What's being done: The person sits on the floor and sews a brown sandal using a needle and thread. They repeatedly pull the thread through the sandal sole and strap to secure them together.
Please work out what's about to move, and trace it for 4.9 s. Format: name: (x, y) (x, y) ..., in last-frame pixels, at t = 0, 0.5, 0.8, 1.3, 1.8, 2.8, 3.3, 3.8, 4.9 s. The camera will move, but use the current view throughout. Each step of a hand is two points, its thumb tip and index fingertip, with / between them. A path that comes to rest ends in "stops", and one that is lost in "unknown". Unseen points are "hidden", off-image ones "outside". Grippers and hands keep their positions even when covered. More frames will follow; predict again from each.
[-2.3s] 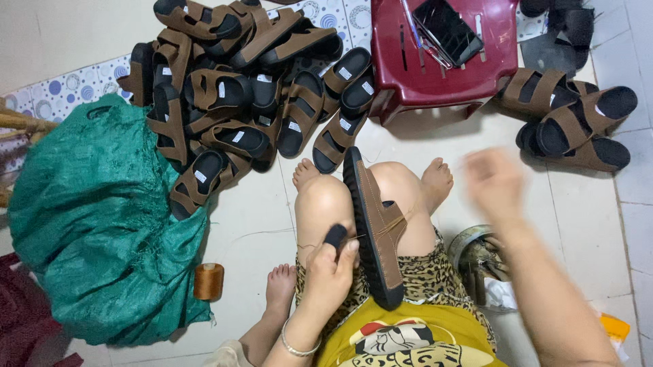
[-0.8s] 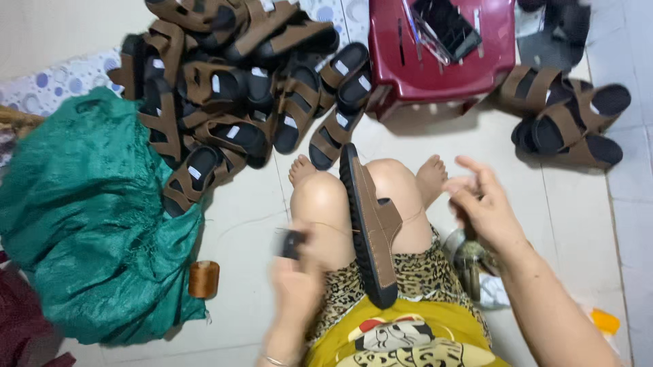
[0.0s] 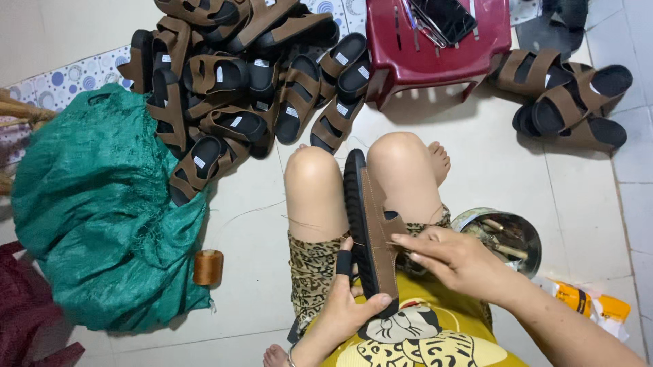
brown sandal with black sole: (373, 232) (378, 230) (375, 228) (374, 228) (380, 221) (378, 219) (378, 222) stops
sewing awl needle: (402, 245) (395, 241) (392, 241) (376, 233) (386, 227) (425, 213) (415, 217) hidden (424, 185)
brown sewing thread: (318, 227) (322, 225) (306, 227) (306, 227) (356, 230) (415, 206) (408, 208) (401, 219) (322, 207)
left hand: (388, 294)/(347, 238) (362, 267)/(346, 243) (374, 267)/(356, 199) (376, 265)/(352, 202) (343, 231)/(350, 228) (379, 238)/(380, 253) (390, 237)/(382, 252) (348, 235)/(349, 219) (264, 161)/(276, 163)
right hand: (416, 259)/(394, 237) (411, 257)/(389, 237) (411, 256)/(386, 234) (376, 242)/(386, 233) (389, 229)/(389, 216) (411, 213)/(405, 230) (400, 223)/(384, 224) (506, 144)/(509, 146) (410, 174)/(417, 208)

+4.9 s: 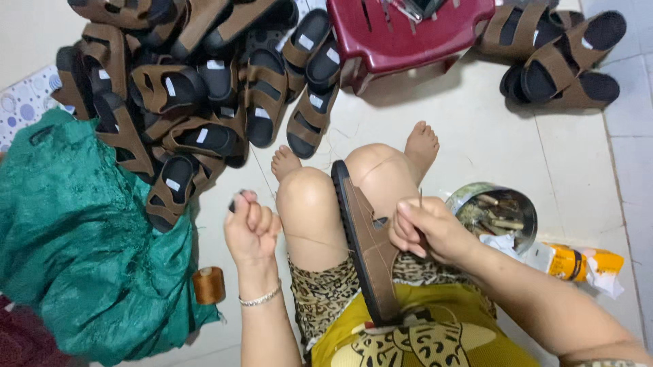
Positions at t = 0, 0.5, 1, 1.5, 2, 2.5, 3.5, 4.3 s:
sewing awl needle: (417, 212) (394, 243) (385, 246) (371, 244) (388, 246) (431, 234) (399, 257) (440, 218)
brown sewing thread: (311, 241) (349, 254) (291, 259) (291, 259) (360, 250) (393, 231) (329, 246) (386, 244)
left hand: (239, 195)/(252, 196) (335, 261)/(323, 228) (369, 277)/(350, 220) (372, 273)/(350, 215) (346, 250)/(351, 239) (305, 248)/(305, 239) (382, 314)/(367, 323) (324, 272)/(347, 266)
right hand: (400, 202)/(413, 237) (413, 263)/(383, 240) (407, 260)/(381, 241) (374, 254)/(373, 234) (389, 257)/(381, 228) (424, 249)/(405, 226) (379, 271)/(366, 272) (420, 226)/(406, 203)

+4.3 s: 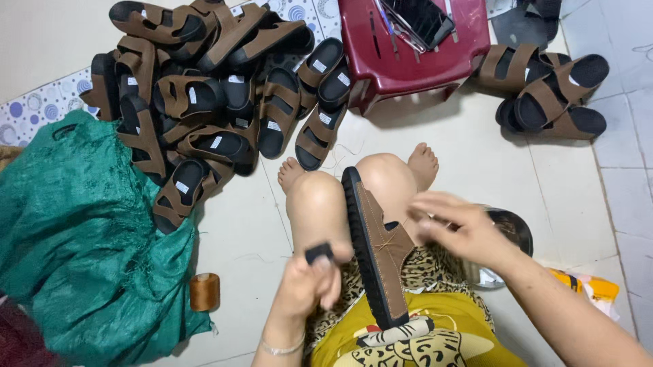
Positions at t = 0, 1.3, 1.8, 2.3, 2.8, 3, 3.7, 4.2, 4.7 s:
sewing awl needle: (439, 220) (403, 230) (388, 239) (384, 237) (387, 238) (387, 237) (420, 216) (416, 219) (421, 208)
brown sewing thread: (388, 244) (326, 240) (300, 250) (300, 250) (360, 250) (361, 245) (400, 213) stops
left hand: (329, 261)/(350, 258) (293, 233)/(281, 222) (370, 266)/(352, 210) (371, 263)/(352, 209) (343, 268)/(352, 257) (349, 243)/(352, 232) (376, 252)/(374, 266) (385, 258)/(372, 255) (392, 274)/(383, 277)
right hand: (420, 227)/(408, 206) (417, 244)/(386, 222) (406, 249)/(381, 235) (396, 251)/(385, 236) (386, 245)/(378, 220) (386, 244)/(376, 217) (398, 224)/(406, 234) (397, 228)/(400, 236) (410, 213)/(399, 212)

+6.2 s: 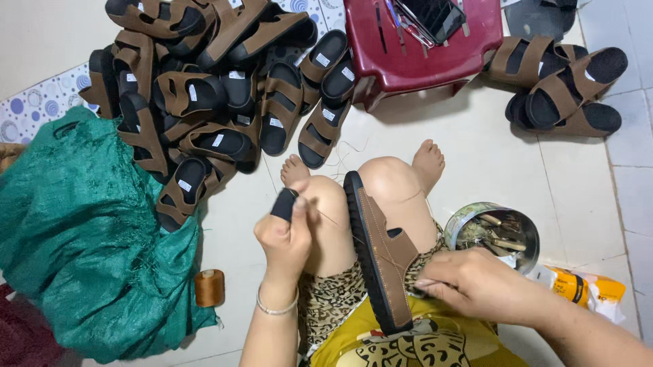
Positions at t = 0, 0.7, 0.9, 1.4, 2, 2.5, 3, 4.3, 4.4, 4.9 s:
sewing awl needle: (423, 290) (492, 177) (407, 237) (386, 241) (372, 235) (384, 239) (481, 224) (533, 124) (570, 127) (432, 253)
brown sewing thread: (335, 223) (327, 240) (352, 245) (299, 249) (299, 249) (357, 248) (404, 218) (394, 232) (395, 235) (335, 226)
left hand: (299, 200)/(308, 190) (239, 215)/(228, 211) (343, 251)/(331, 222) (374, 272)/(354, 215) (376, 270)/(348, 214) (342, 242)/(348, 240) (337, 254)/(339, 238) (347, 260)/(339, 252) (350, 271)/(334, 290) (289, 218)/(302, 202)
right hand: (419, 286)/(427, 290) (481, 180)/(482, 145) (416, 256)/(387, 231) (406, 255)/(380, 238) (370, 244)/(377, 233) (383, 249)/(375, 224) (463, 235)/(436, 201) (511, 123)/(512, 124) (552, 123)/(546, 122) (419, 259)/(421, 254)

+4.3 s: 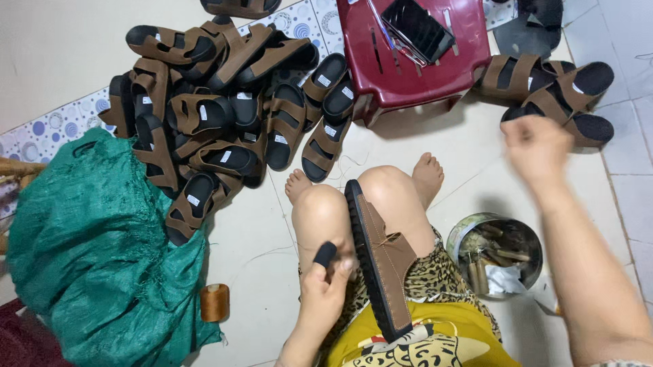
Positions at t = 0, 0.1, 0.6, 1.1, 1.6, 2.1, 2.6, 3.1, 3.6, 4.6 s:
sewing awl needle: (524, 135) (559, 137) (430, 255) (411, 199) (411, 229) (385, 236) (386, 235) (384, 234) (387, 231) (459, 220)
brown sewing thread: (394, 236) (395, 240) (336, 226) (325, 227) (339, 236) (385, 254) (385, 254) (354, 242) (309, 249) (391, 210)
left hand: (348, 263)/(341, 256) (352, 275)/(337, 295) (293, 218)/(305, 204) (255, 190)/(268, 189) (307, 236)/(303, 220) (373, 269)/(353, 216) (376, 265)/(355, 215) (369, 260)/(348, 231) (372, 251)/(363, 255) (376, 252)/(374, 259)
right hand: (504, 134)/(505, 135) (542, 133)/(537, 133) (417, 261)/(420, 257) (397, 196)/(408, 226) (415, 238)/(391, 224) (404, 245)/(375, 233) (414, 250)/(379, 229) (382, 238)/(376, 217) (391, 242)/(385, 227) (442, 225)/(434, 222)

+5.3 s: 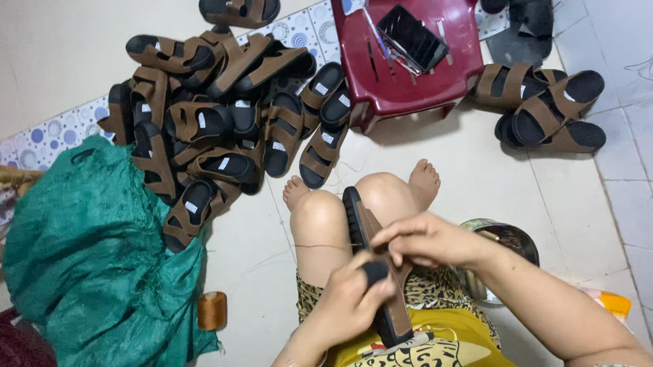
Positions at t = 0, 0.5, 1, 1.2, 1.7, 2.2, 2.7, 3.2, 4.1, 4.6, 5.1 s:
sewing awl needle: (400, 241) (534, 126) (430, 237) (422, 254) (427, 234) (431, 241) (408, 208) (388, 233) (377, 233) stops
brown sewing thread: (332, 246) (376, 234) (364, 236) (331, 216) (323, 216) (320, 220) (322, 232) (299, 225) (289, 239) (347, 245) (308, 253)
left hand: (387, 276)/(383, 276) (342, 264)/(343, 246) (317, 221)/(335, 230) (286, 189)/(298, 174) (252, 176)/(267, 166) (243, 181)/(257, 172) (241, 200)/(250, 205) (344, 252)/(341, 233) (370, 258)/(353, 212) (349, 250)/(342, 249) (361, 250)/(358, 223)
right hand: (391, 244)/(371, 243) (516, 116)/(509, 117) (414, 245)/(402, 227) (416, 259)/(408, 248) (410, 240)/(410, 246) (412, 245)/(407, 250) (391, 197)/(403, 221) (403, 245)/(373, 228) (392, 239)/(379, 234) (376, 236)/(369, 218) (392, 241)/(375, 224)

